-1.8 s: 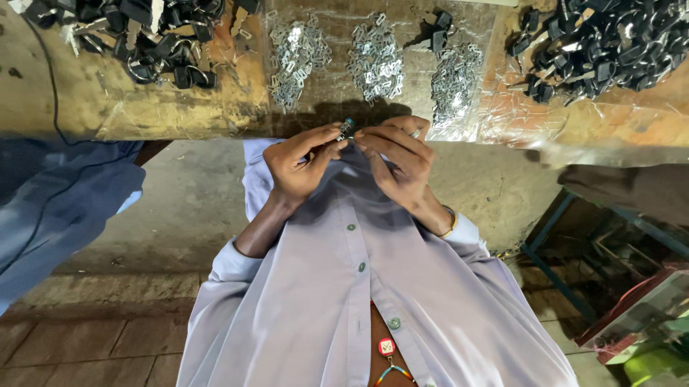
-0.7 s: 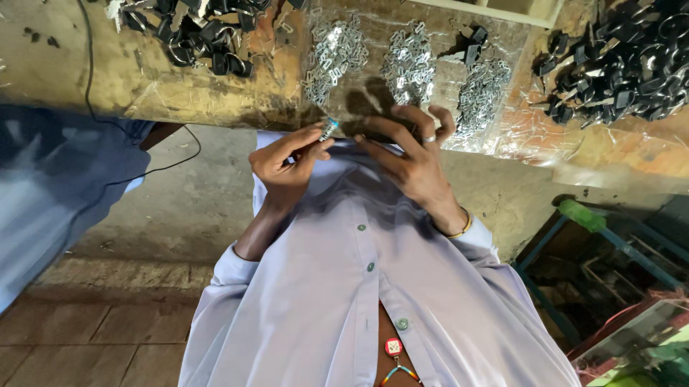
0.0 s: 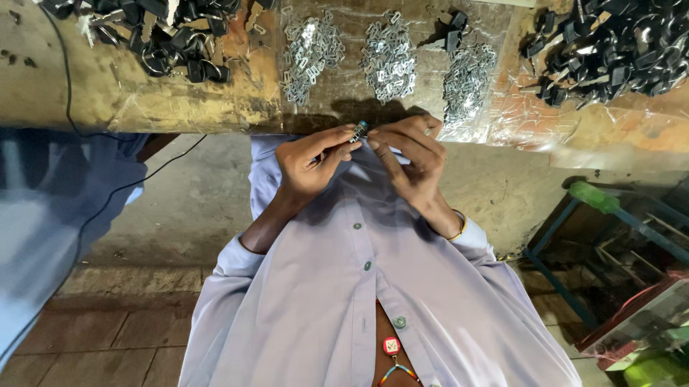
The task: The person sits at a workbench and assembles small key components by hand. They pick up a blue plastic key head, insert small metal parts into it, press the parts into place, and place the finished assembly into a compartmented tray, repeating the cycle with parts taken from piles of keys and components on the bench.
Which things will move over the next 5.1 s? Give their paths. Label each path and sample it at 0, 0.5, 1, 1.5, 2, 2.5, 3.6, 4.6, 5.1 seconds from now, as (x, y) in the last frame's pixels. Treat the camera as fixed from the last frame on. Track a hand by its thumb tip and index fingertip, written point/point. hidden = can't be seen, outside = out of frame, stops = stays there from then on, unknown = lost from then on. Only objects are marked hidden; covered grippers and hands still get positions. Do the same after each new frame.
blue-capped metal lock cylinder: (358, 131) (367, 135) (358, 129) (358, 128) (359, 128) hidden (360, 142) (370, 141) hidden
bunch of black-headed keys: (449, 31) (449, 31) (449, 31) (449, 31) (449, 31) (449, 31) (469, 60) (402, 143) hidden
left hand: (346, 145)/(346, 130) (350, 145)/(354, 134) (349, 141)/(346, 127) (347, 141)/(346, 128) (348, 143)/(346, 130) (365, 159)/(372, 152) (355, 141)/(356, 128) (367, 148)/(367, 132) (373, 158)/(367, 134)
right hand: (375, 141)/(378, 134) (406, 133)/(403, 125) (405, 133)/(431, 100) (391, 145)/(392, 139) (366, 145)/(377, 133) (383, 153)/(392, 140) (462, 73)/(485, 60) (383, 147)/(388, 134) unknown

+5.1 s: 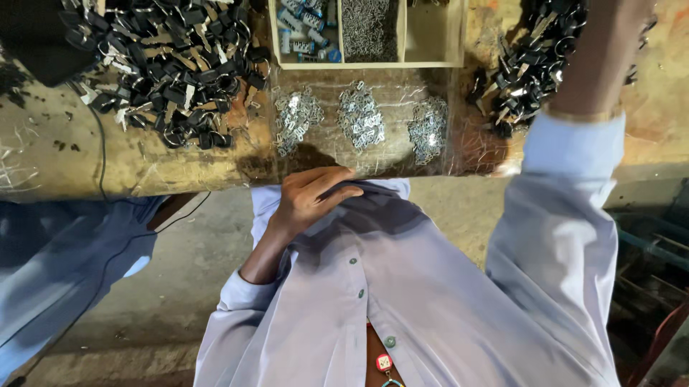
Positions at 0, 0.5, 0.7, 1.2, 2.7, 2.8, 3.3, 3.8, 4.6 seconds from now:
bunch of black-headed keys: hidden hidden hidden (484, 97) (408, 80) stops
left hand: (358, 192)/(349, 172) (354, 182)/(347, 163) (338, 143)/(334, 126) (333, 48)/(329, 38) (354, 10)/outside (353, 5)/outside outside (355, 4)/outside (359, 9)/outside

